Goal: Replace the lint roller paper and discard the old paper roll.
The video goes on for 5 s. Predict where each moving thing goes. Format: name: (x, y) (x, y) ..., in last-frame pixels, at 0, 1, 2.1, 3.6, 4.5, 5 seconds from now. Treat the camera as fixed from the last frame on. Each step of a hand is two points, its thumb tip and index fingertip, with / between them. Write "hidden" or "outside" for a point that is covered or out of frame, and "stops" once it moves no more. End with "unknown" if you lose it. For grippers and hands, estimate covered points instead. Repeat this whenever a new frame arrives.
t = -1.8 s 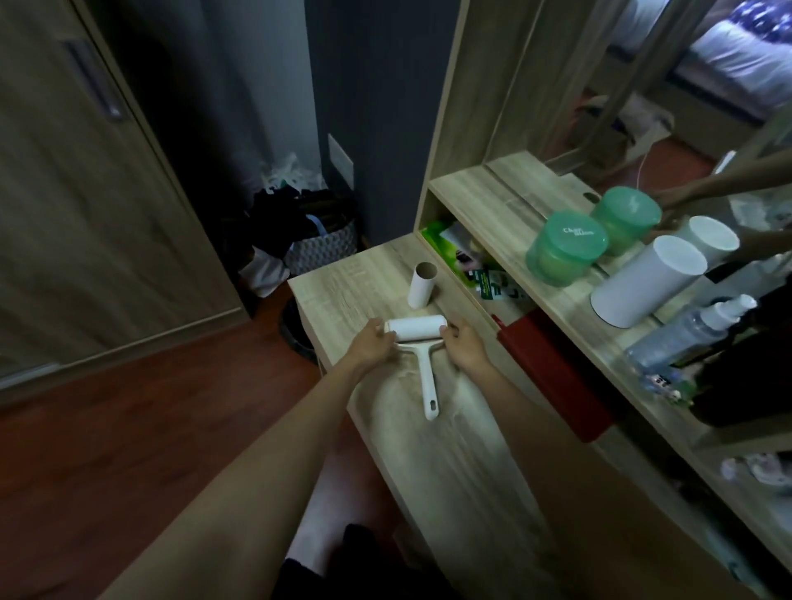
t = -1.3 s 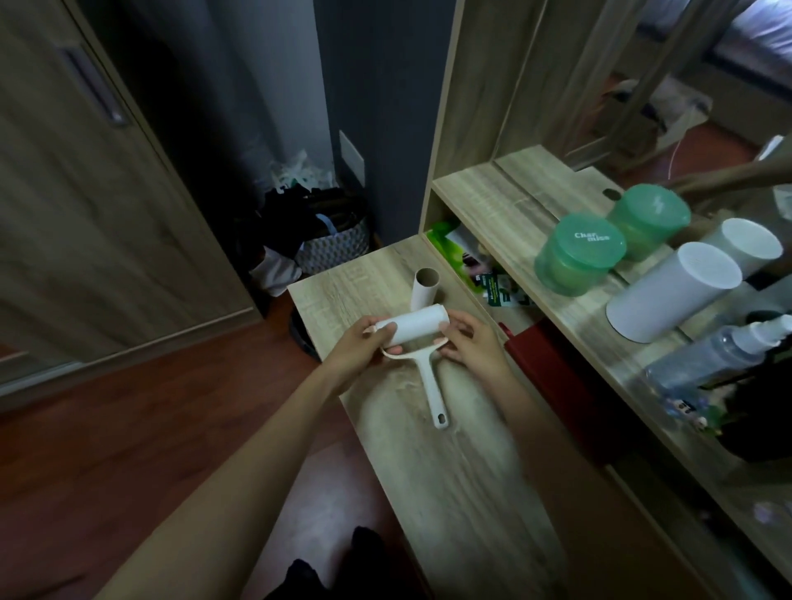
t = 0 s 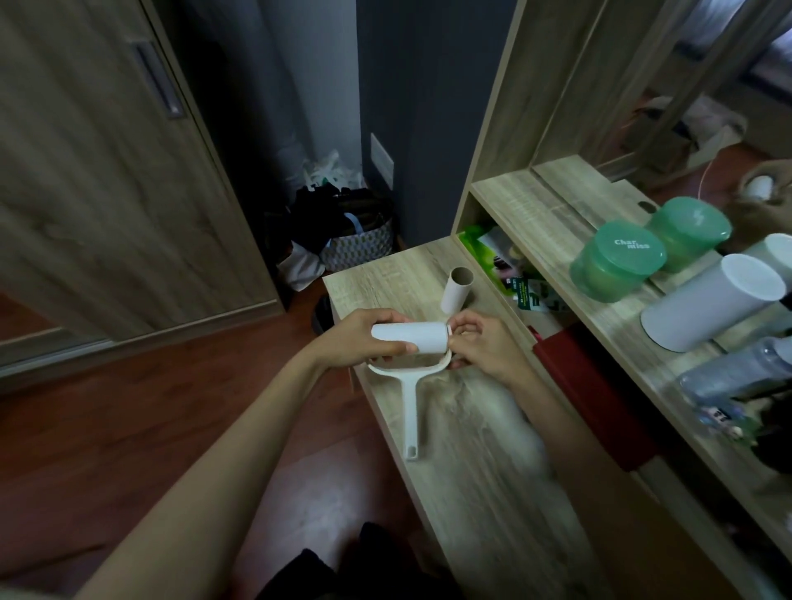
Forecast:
white lint roller handle: (410, 381) (407, 374) (426, 389) (480, 395) (472, 400) (472, 400)
white lint paper roll: (410, 338) (406, 328) (418, 337) (401, 338) (401, 322) (397, 326)
left hand: (413, 348)/(415, 331) (413, 345)/(410, 318) (424, 347)/(426, 327) (403, 339)/(385, 338) (388, 307)/(389, 312) (385, 307)/(385, 315)
right hand: (446, 344)/(446, 335) (444, 329)/(439, 318) (449, 341)/(457, 334) (477, 351)/(482, 352) (423, 336)/(438, 321) (416, 345)/(436, 322)

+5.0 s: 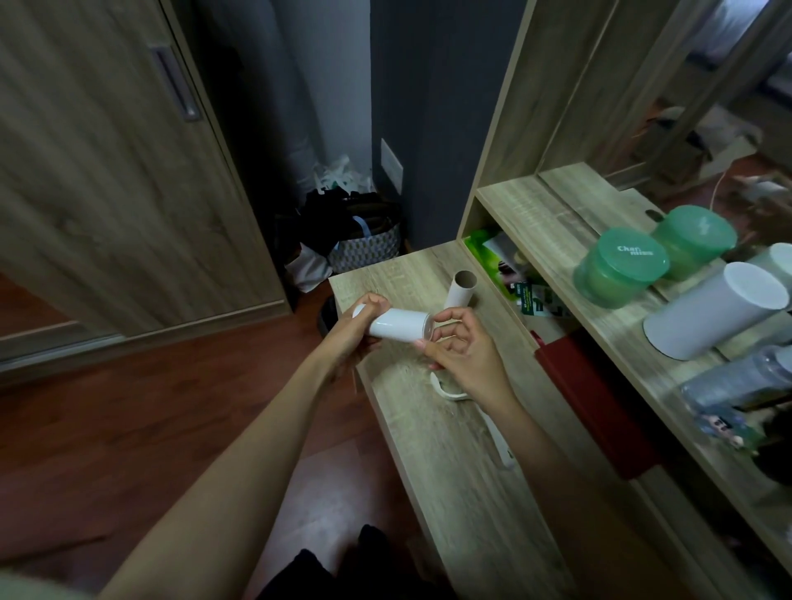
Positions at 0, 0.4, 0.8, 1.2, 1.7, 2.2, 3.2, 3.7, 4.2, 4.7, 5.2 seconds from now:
white lint paper roll: (398, 325) (397, 333) (397, 333) (388, 328) (365, 303) (392, 301) (432, 295) (435, 291) (345, 249) (304, 258) (329, 293)
round white end cap: (429, 328) (427, 340) (428, 341) (434, 332) (419, 327) (417, 328) stops
round white end cap: hidden hidden hidden hidden hidden hidden (375, 322) (389, 335) stops
left hand: (388, 307)/(387, 314) (390, 315)/(387, 320) (386, 315)/(388, 319) (375, 313)/(376, 318) (358, 289)/(356, 295) (388, 294)/(389, 288) (372, 316)/(383, 299) (376, 282)/(383, 272) (325, 249)/(330, 238) (292, 259)/(291, 258) (320, 295)/(319, 290)
right hand: (417, 345)/(437, 323) (413, 358)/(434, 332) (415, 356)/(439, 334) (435, 337)/(448, 323) (423, 326)/(425, 324) (417, 290)/(413, 295) (451, 288)/(450, 289) (454, 286)/(455, 282) (367, 241)/(372, 233) (346, 245)/(363, 250) (356, 250)/(367, 256)

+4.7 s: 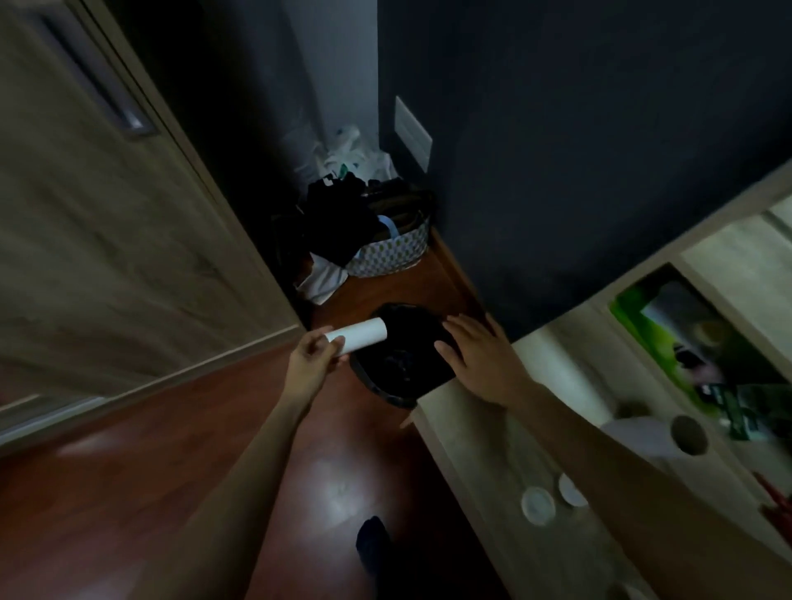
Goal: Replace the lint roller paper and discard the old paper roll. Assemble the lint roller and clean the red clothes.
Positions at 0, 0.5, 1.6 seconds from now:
white lint paper roll: (355, 336) (375, 348) (386, 371)
left hand: (338, 344)/(332, 335) (365, 355)/(361, 343) (352, 371)/(361, 349)

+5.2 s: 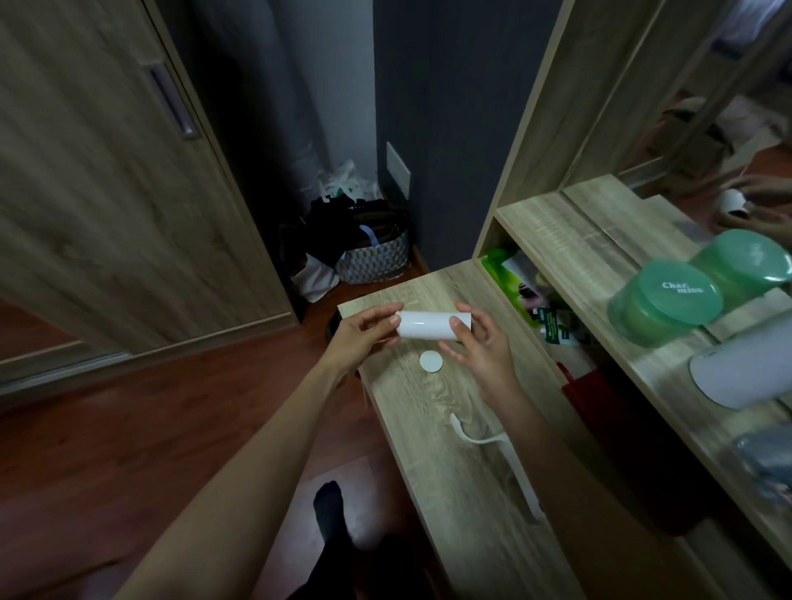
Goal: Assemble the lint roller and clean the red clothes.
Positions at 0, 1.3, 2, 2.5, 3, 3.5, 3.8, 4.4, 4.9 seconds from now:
white lint roller handle: (502, 442) (502, 442) (502, 442) (502, 442) (502, 442) (512, 453) (508, 457) (477, 429) (466, 428)
glossy white lint paper roll: (434, 325) (377, 329) (381, 334) (393, 336) (424, 357) (427, 361) (420, 361) stops
round white end cap: (431, 361) (431, 361) (419, 324) (426, 328) hidden hidden hidden hidden hidden
left hand: (399, 320)/(404, 307) (354, 333)/(353, 324) (356, 337)/(356, 329) (372, 345)/(375, 333) (429, 384)/(430, 311) (432, 380)/(423, 326) (430, 376)/(407, 330) (425, 378)/(411, 331) (423, 379)/(410, 334)
right hand: (452, 321)/(456, 309) (420, 370)/(434, 341) (418, 324)/(417, 315) (427, 330)/(426, 319) (446, 333)/(445, 324) (519, 410)/(535, 419) (512, 413)/(506, 425) (469, 339)/(462, 346) (460, 336)/(455, 345)

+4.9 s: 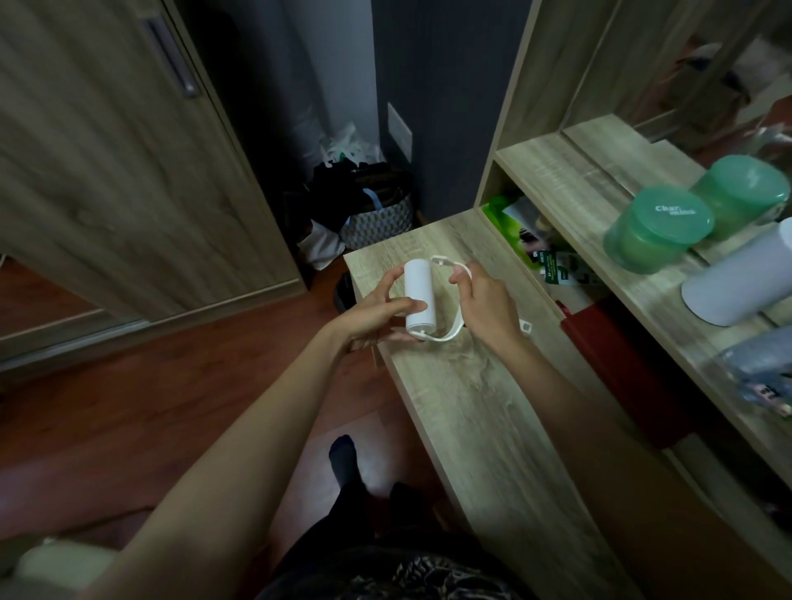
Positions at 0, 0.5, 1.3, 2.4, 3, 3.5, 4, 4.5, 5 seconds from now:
white lint roller handle: (460, 317) (459, 316) (455, 322) (444, 305) (429, 289) (384, 264) (218, 107) (118, 3) outside
glossy white lint paper roll: (420, 296) (418, 298) (421, 304) (416, 287) (423, 256) (390, 233) (265, 112) (185, 30) (182, 6)
wooden sliding wardrobe door: (132, 167) (132, 167) (132, 167) (132, 167) (132, 167) (132, 167) (132, 167) (132, 167) outside
left hand: (425, 309)/(412, 271) (426, 312)/(416, 272) (426, 317)/(420, 274) (411, 303)/(412, 270) (412, 256)/(410, 238) (358, 220)/(355, 207) (182, 127)/(180, 111) (150, 57)/outside (173, 65)/outside
right hand: (460, 267)/(456, 278) (457, 269)/(454, 279) (460, 277)/(452, 294) (456, 275)/(443, 300) (440, 280)/(425, 325) (404, 258)/(396, 305) (277, 136)/(274, 180) (196, 57)/(193, 100) (191, 25)/(189, 67)

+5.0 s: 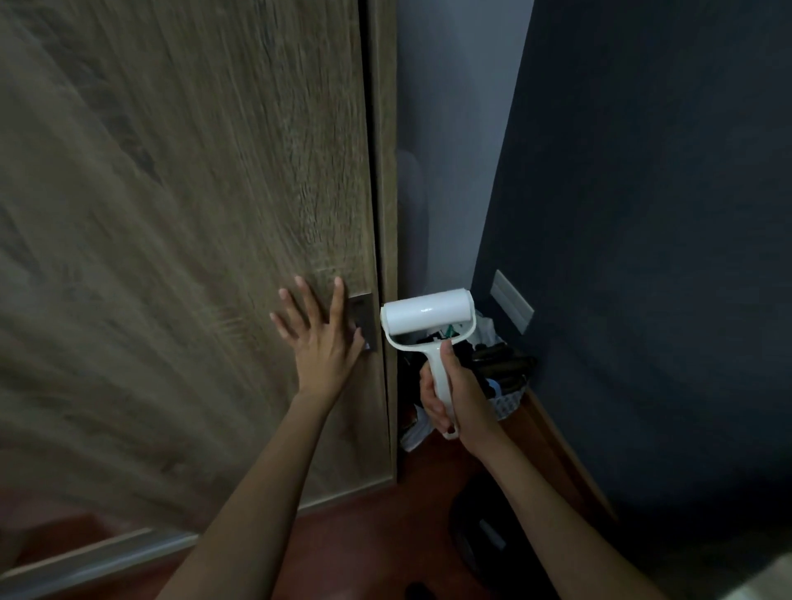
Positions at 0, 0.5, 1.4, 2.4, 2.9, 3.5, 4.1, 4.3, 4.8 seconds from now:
white lint roller handle: (434, 354) (345, 358) outside outside outside outside outside outside outside
glossy white lint paper roll: (428, 312) (337, 314) outside outside outside outside outside outside outside
wooden sliding wardrobe door: (204, 272) outside outside outside stops
left hand: (360, 331)/(331, 275) (267, 352)/(231, 299) outside outside outside outside outside outside outside
right hand: (442, 340)/(427, 390) (353, 344)/(340, 396) outside/(8, 436) outside outside outside outside outside outside

